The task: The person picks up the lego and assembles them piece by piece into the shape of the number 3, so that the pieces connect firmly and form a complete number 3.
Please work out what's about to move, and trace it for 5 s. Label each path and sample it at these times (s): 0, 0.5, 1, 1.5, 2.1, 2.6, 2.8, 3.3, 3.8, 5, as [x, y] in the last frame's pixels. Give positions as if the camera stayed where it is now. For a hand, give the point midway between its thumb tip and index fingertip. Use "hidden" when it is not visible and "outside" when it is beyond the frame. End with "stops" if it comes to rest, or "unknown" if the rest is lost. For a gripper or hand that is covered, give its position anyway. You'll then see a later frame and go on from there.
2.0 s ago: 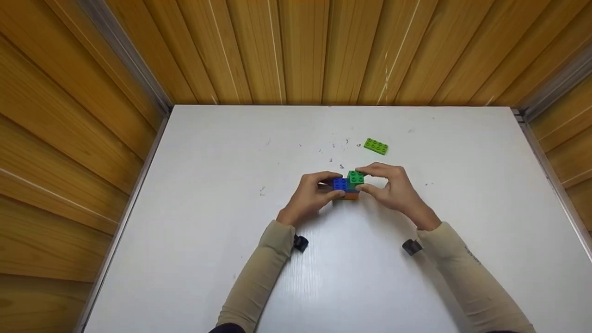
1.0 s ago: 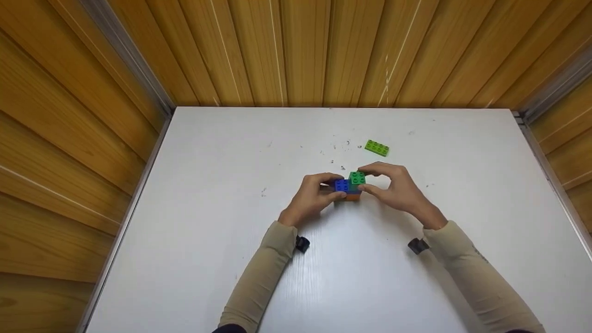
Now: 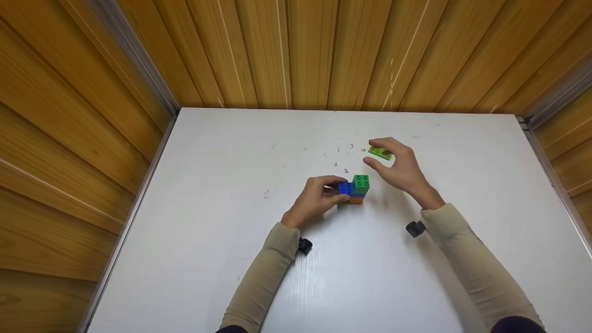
lime green flat lego plate: [380, 152] [380, 152] [380, 152] [380, 152] [381, 151] [380, 150] [381, 150] [380, 148] [374, 146] [367, 156]
right hand: [371, 154] [378, 150] [385, 151] [387, 151] [388, 153] [389, 155] [388, 155] [388, 152] [382, 150] [376, 163]

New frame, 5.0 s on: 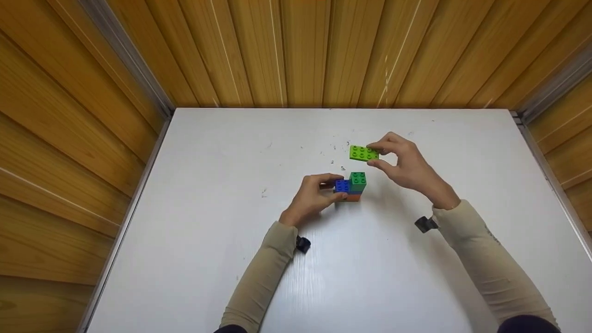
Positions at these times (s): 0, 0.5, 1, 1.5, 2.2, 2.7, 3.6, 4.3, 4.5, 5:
lime green flat lego plate: [364, 154] [361, 159] [357, 166] [354, 172] [353, 175] stops
right hand: [373, 160] [370, 165] [366, 172] [362, 179] stops

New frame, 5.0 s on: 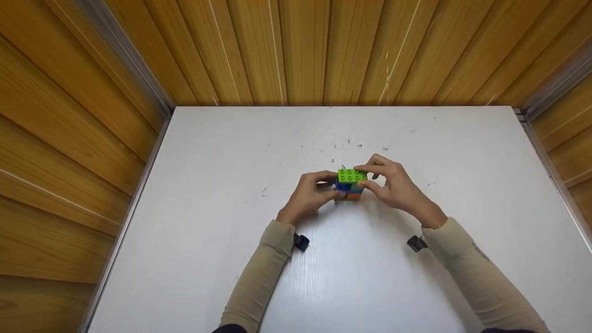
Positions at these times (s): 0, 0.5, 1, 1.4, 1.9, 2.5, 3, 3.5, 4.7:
lime green flat lego plate: [352, 176] [353, 175] [352, 176] [352, 176] [351, 176] [350, 161] [347, 152] [346, 145] [344, 147]
multicolored lego stack (green, blue, orange): [350, 191] [350, 191] [350, 191] [350, 190] [349, 191] [348, 184] [347, 177] [347, 170] [347, 169]
left hand: [348, 189] [347, 189] [347, 188] [347, 188] [345, 190] [343, 180] [341, 173] stops
right hand: [359, 181] [361, 178] [364, 183] [363, 188] [362, 188] [361, 181] [359, 173] [359, 168] [359, 167]

